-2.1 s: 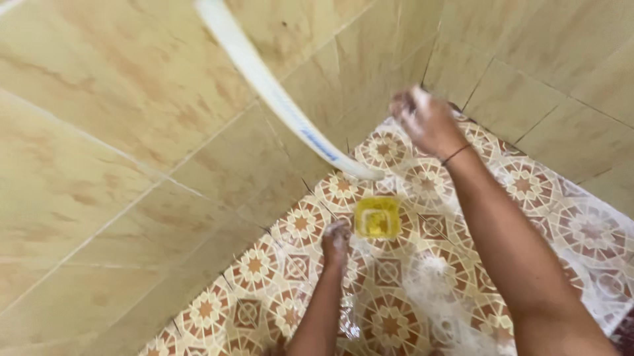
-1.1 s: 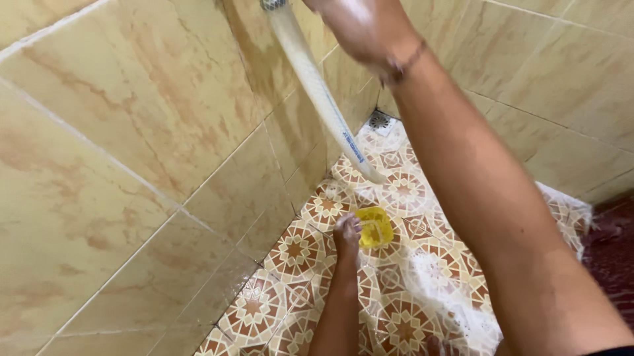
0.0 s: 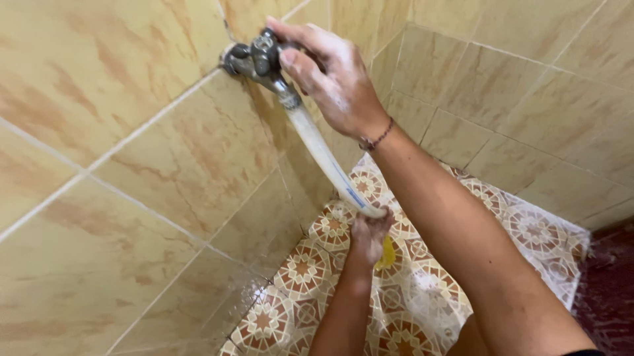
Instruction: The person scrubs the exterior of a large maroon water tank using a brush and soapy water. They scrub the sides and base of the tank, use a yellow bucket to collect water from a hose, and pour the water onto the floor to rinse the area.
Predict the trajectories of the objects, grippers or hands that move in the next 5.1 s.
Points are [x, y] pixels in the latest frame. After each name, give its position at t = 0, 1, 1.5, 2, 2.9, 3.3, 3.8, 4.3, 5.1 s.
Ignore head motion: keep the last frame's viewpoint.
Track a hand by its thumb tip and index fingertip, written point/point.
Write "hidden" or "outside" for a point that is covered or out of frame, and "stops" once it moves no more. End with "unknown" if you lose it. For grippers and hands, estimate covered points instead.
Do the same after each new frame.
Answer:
yellow plastic container: [386, 253] [386, 253] [386, 253] [386, 253] [386, 253] [373, 219] [390, 182] [387, 189] [389, 192]
metal tap handle: [265, 51] [182, 33] hidden hidden hidden hidden hidden hidden hidden
left hand: [366, 206]/[377, 205] [363, 188]/[377, 198] [363, 188]/[375, 186] [380, 188]/[383, 189] [372, 202]/[375, 197] [357, 222]/[348, 214] [376, 194]/[371, 186] [369, 199]/[362, 194] [371, 200]/[365, 196]
right hand: [281, 51]/[270, 17] [393, 197]/[391, 197] [379, 193]/[379, 189] [379, 188]/[385, 184] [367, 206]/[364, 187] [382, 220]/[384, 215] [396, 197]/[404, 182] [395, 199]/[397, 186] [386, 217]/[388, 217]

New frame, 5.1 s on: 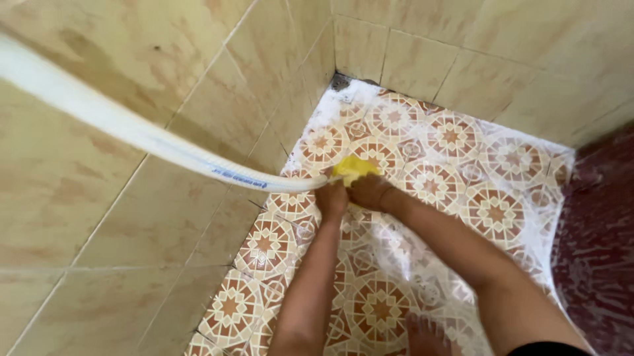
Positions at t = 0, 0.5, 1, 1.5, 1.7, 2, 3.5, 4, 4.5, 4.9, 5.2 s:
yellow plastic container: [354, 171] [368, 180] [344, 182] [363, 182] [371, 171] [381, 160] [325, 162] [340, 183] [348, 182] [352, 184] [342, 154]
left hand: [339, 180]/[333, 175] [350, 171]/[355, 177] [327, 175]/[339, 174] [336, 180]/[346, 178] [339, 180]/[343, 180] [350, 174]/[344, 163] [313, 177]/[308, 171] [323, 176]/[328, 176] [334, 173]/[338, 169] [330, 180]/[340, 179] [324, 206]/[330, 203]
right hand: [359, 199]/[362, 198] [362, 175]/[372, 167] [341, 166]/[339, 159] [369, 171]/[362, 177] [361, 189]/[361, 188] [356, 201]/[356, 187] [320, 182]/[324, 179] [336, 187]/[347, 186] [342, 178]/[337, 165] [354, 166]/[356, 171] [352, 187]/[357, 182]

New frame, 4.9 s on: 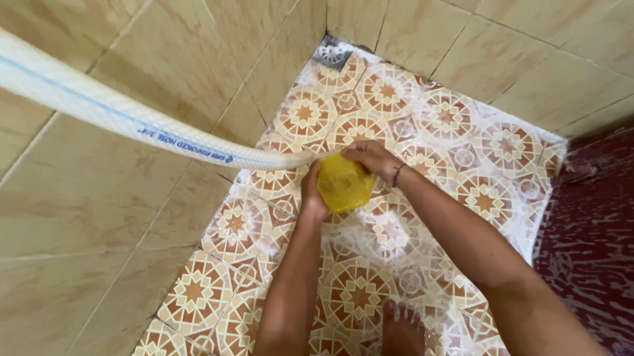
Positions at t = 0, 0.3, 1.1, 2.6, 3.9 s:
yellow plastic container: [345, 182] [342, 152] [331, 149] [535, 251] outside
left hand: [315, 164]/[327, 162] [308, 191]/[315, 188] [318, 155]/[303, 142] [431, 233]/[443, 249] [331, 240]/[335, 216]
right hand: [345, 150]/[346, 155] [341, 175]/[348, 170] [327, 179]/[329, 158] [513, 276]/[515, 273] outside/[593, 351]

